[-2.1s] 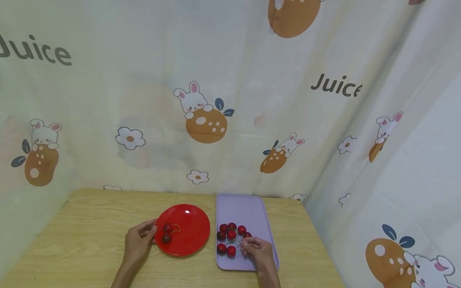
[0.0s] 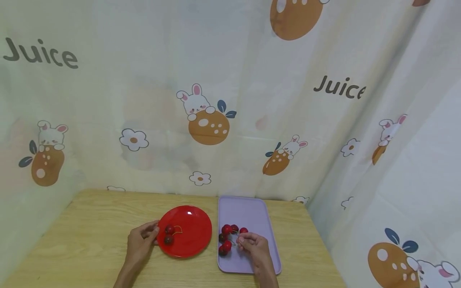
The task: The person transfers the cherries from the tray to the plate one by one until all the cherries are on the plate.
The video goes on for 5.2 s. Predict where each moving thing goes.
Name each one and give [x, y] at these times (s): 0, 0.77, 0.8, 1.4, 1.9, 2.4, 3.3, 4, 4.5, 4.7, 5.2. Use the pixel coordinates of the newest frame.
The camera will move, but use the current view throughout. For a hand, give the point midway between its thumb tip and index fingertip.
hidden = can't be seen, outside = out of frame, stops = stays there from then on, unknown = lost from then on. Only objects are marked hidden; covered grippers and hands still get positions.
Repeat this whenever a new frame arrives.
pair of bright red cherries: [228, 238] [226, 236] [226, 236] [221, 236] [219, 236] [214, 236] [210, 237] [208, 238] [205, 238] [204, 238] [201, 237]
right hand: [246, 234] [243, 233] [242, 233] [238, 234] [236, 233] [232, 233] [228, 234] [225, 235] [224, 234] [222, 233] [219, 233]

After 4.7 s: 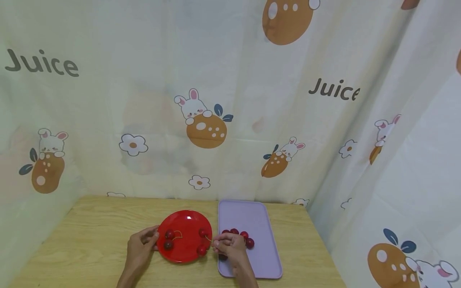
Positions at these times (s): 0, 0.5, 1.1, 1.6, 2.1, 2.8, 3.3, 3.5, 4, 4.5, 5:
pair of bright red cherries: [204, 242] [200, 241] [198, 242] [195, 241] [193, 242] [190, 242] [189, 242] [188, 242] [187, 242] stops
right hand: [222, 237] [219, 236] [216, 237] [214, 236] [211, 236] [207, 236] [205, 235] stops

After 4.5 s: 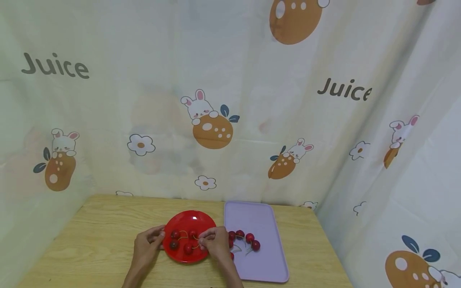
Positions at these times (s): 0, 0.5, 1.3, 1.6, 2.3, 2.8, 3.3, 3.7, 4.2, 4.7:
right hand: [208, 236] [207, 236] [206, 235] [206, 236] [204, 234] [213, 228] [225, 226] [240, 225] [247, 232] [246, 239]

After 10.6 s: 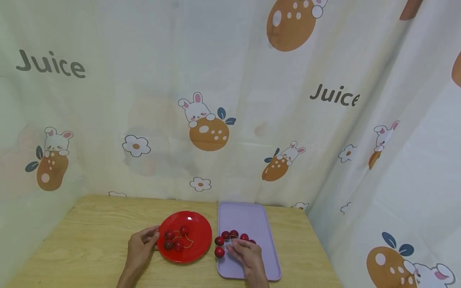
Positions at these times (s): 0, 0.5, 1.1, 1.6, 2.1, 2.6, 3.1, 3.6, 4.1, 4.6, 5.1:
pair of dark red cherries: [220, 246] [218, 245] [214, 243] [210, 242] [203, 242] [198, 242] stops
right hand: [239, 237] [237, 237] [233, 234] [229, 234] [224, 233] [219, 231] [218, 232] stops

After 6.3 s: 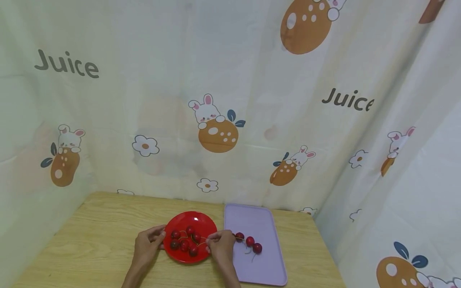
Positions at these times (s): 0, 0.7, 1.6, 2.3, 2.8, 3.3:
right hand: [215, 236] [224, 234] [249, 234] [260, 244] [261, 249] [263, 252]

